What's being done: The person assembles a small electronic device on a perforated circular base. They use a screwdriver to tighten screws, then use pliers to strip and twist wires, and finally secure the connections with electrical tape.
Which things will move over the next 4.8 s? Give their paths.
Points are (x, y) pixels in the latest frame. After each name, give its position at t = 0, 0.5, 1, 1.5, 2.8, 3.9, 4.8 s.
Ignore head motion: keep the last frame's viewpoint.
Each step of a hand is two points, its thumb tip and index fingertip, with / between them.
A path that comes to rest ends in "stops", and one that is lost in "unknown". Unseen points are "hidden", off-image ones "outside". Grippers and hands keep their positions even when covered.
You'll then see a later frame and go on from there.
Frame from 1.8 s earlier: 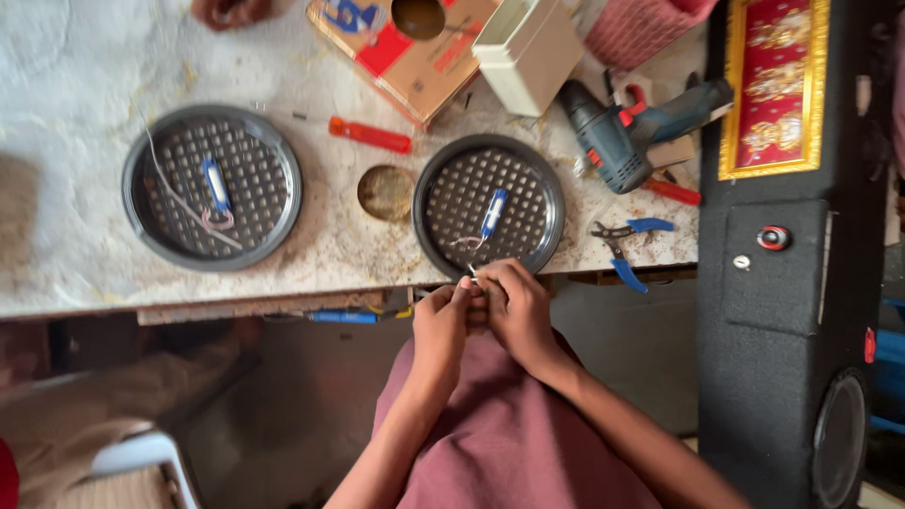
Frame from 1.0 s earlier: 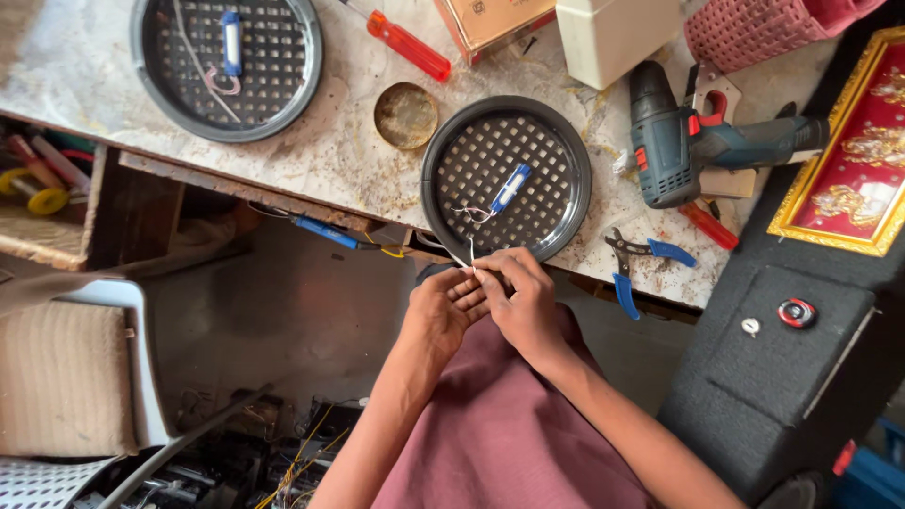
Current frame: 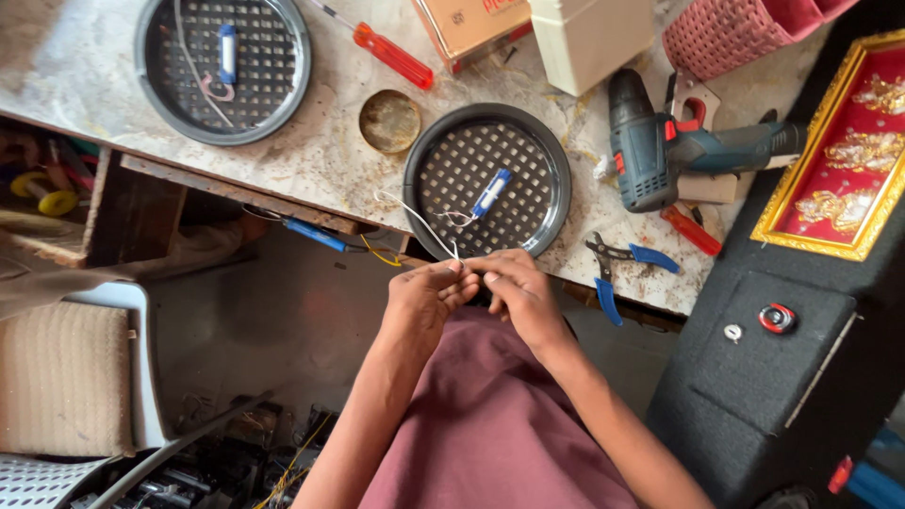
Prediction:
blue-handled wire stripper pliers: (617, 266) (606, 261) (503, 310) (492, 280) (467, 270) (467, 297) (457, 269)
thin white wire: (437, 239) (428, 234) (416, 236) (414, 233) (414, 208) (422, 214) (422, 214)
left hand: (451, 264)/(463, 264) (448, 255)/(460, 262) (437, 256)/(435, 257) (441, 246)/(430, 251) (429, 239)/(435, 236) (442, 238)/(436, 240) (438, 256)/(441, 257)
right hand: (493, 276)/(475, 262) (584, 291)/(613, 241) (519, 314)/(524, 282) (468, 267)/(476, 267) (444, 260)/(442, 265) (467, 306)/(465, 296) (446, 262)/(453, 248)

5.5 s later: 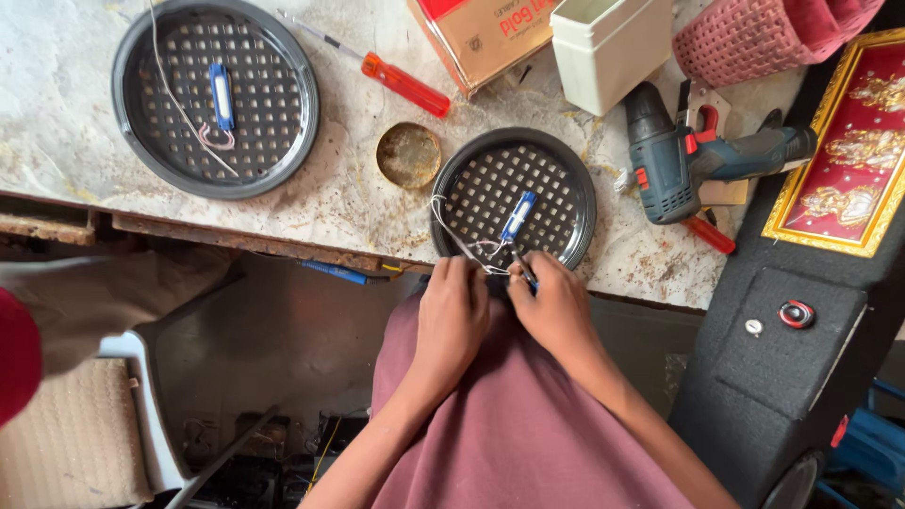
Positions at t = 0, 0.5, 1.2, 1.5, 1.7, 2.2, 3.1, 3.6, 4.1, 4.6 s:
blue-handled wire stripper pliers: (526, 273) (520, 277) (502, 304) (502, 305) (507, 307) (507, 309) (495, 306) (499, 318) (521, 293) hidden
thin white wire: (464, 246) (455, 248) (480, 279) (484, 281) (489, 277) (485, 285) (481, 285) (483, 291) (474, 294) (458, 283)
left hand: (484, 280)/(475, 271) (486, 277)/(478, 277) (469, 297)/(470, 294) (474, 298)/(474, 295) (480, 294)/(473, 295) (492, 300)/(469, 306) (473, 301)/(477, 302) (477, 305)/(476, 306) (479, 299)/(461, 304) (461, 315)/(472, 306)
right hand: (515, 271)/(520, 270) (499, 272)/(502, 282) (509, 310)/(506, 303) (505, 312)/(499, 302) (503, 317)/(505, 310) (497, 320)/(498, 312) (506, 322)/(499, 299) (506, 325)/(506, 315) (511, 292)/(524, 293) (486, 292)/(489, 281)

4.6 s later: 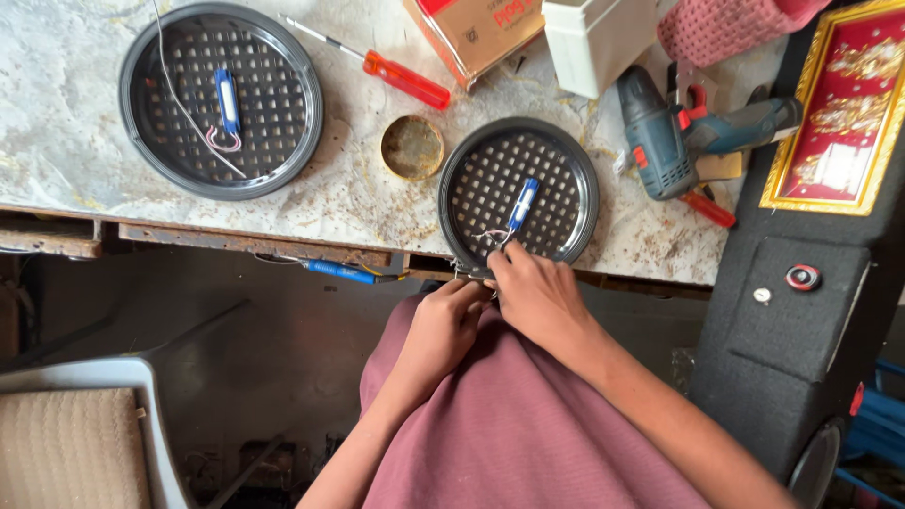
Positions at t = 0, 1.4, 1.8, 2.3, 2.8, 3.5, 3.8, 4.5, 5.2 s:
blue-handled wire stripper pliers: hidden (556, 240) (543, 254) (551, 254) (609, 211) (534, 302) (530, 299) (519, 299) (525, 304)
thin white wire: (472, 274) (523, 281) (522, 283) (518, 272) (527, 275) (505, 285) (505, 281) (497, 282) (496, 282)
left hand: (478, 305)/(488, 296) (498, 267)/(502, 258) (505, 265)/(500, 259) (499, 251)/(496, 247) (503, 259)/(503, 258) (520, 303)/(512, 301) (495, 299)/(501, 303) (488, 301)/(488, 298) (507, 293)/(492, 302)
right hand: (500, 282)/(502, 272) (553, 272)/(542, 240) (553, 272)/(548, 260) (538, 282)/(538, 246) (591, 212)/(600, 218) (519, 294)/(516, 298) (514, 294)/(509, 298) (531, 314)/(511, 294) (531, 312)/(510, 295)

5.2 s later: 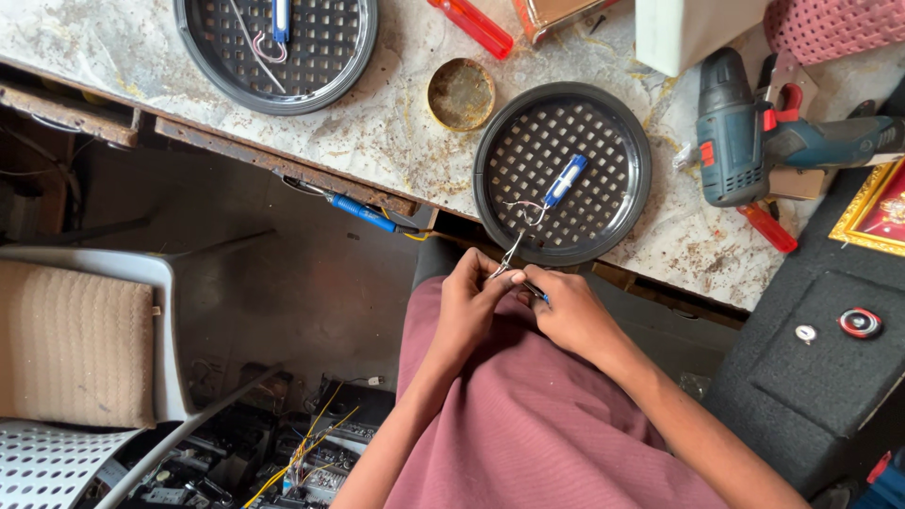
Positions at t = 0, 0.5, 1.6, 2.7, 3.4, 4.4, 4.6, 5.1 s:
blue-handled wire stripper pliers: (534, 290) (535, 290) (544, 289) (618, 195) stops
thin white wire: (508, 259) (510, 255) (517, 257) (537, 236) (532, 206) (555, 228) (552, 233) (564, 246)
left hand: (517, 273)/(500, 279) (519, 265)/(495, 278) (525, 262)/(508, 275) (520, 265)/(520, 248) (509, 214)/(495, 205) (532, 230)/(541, 217) (529, 233)/(541, 221) (540, 227)/(547, 220)
right hand: (538, 299)/(520, 276) (532, 296)/(519, 268) (543, 300)/(537, 276) (553, 250)/(550, 248) (531, 201)/(535, 190) (560, 233)/(562, 224) (558, 227)/(554, 218) (569, 222)/(580, 206)

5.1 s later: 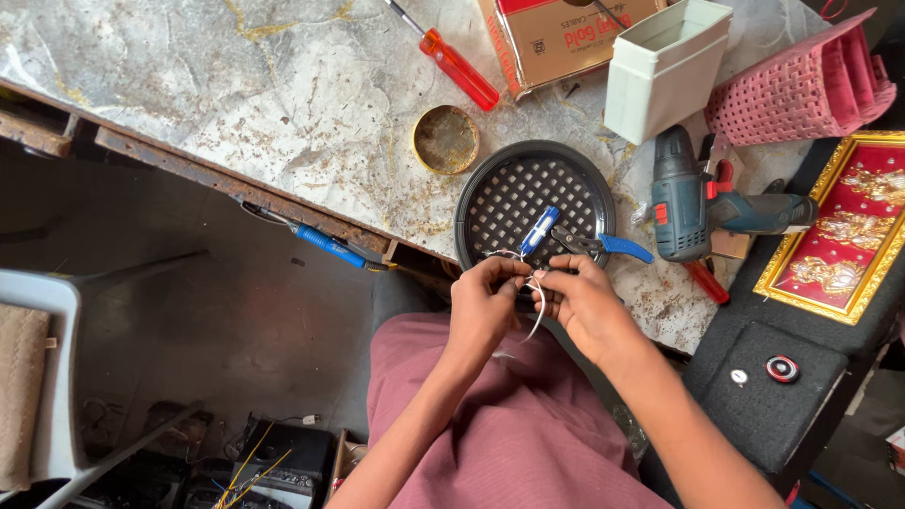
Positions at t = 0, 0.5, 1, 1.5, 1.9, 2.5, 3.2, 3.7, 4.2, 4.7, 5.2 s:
thin white wire: (539, 297) (529, 273) (527, 273) (532, 294) (530, 275) (532, 280) (533, 295) (528, 277) (540, 309) (531, 272) (532, 272)
left hand: (520, 277)/(526, 271) (520, 278)/(519, 264) (515, 281)/(503, 262) (514, 278)/(499, 259) (517, 278)/(500, 258) (519, 275)/(501, 256) (517, 277)/(496, 260) (518, 279)/(497, 259) (517, 275)/(498, 258) (520, 278)/(500, 263) (523, 280)/(502, 267)
right hand: (544, 274)/(552, 259) (544, 293)/(543, 280) (540, 294)/(545, 283) (542, 288)/(552, 284) (539, 293)/(542, 283) (541, 299)/(547, 284) (562, 297)/(560, 304) (549, 297)/(538, 277) (545, 274)/(536, 289) (554, 305)/(548, 280) (548, 293)/(553, 278)

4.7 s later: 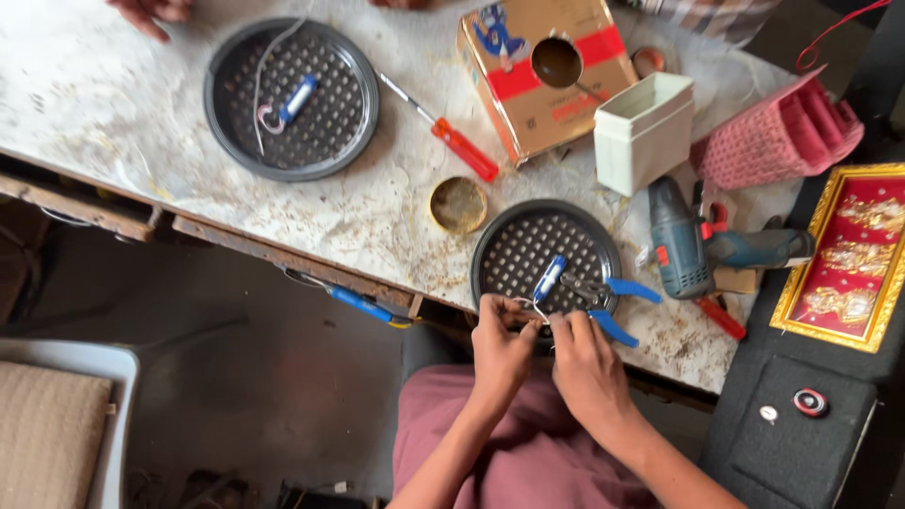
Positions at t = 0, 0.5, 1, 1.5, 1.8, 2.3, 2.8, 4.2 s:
thin white wire: (542, 315) (544, 316) (556, 315) (558, 318) (555, 321) (561, 326) (556, 327) (564, 325)
left hand: (533, 322)/(513, 310) (536, 325)/(516, 314) (551, 318)/(529, 306) (551, 321)/(531, 307) (550, 326)/(528, 312) (557, 326)/(536, 312) (560, 326)/(532, 311) (558, 325)/(536, 304)
right hand: (566, 344)/(557, 321) (561, 335)/(564, 321) (566, 325)/(564, 309) (562, 316)/(573, 304) (566, 330)/(569, 318) (570, 330)/(572, 322) (570, 319)/(567, 318) (576, 340)/(579, 326)

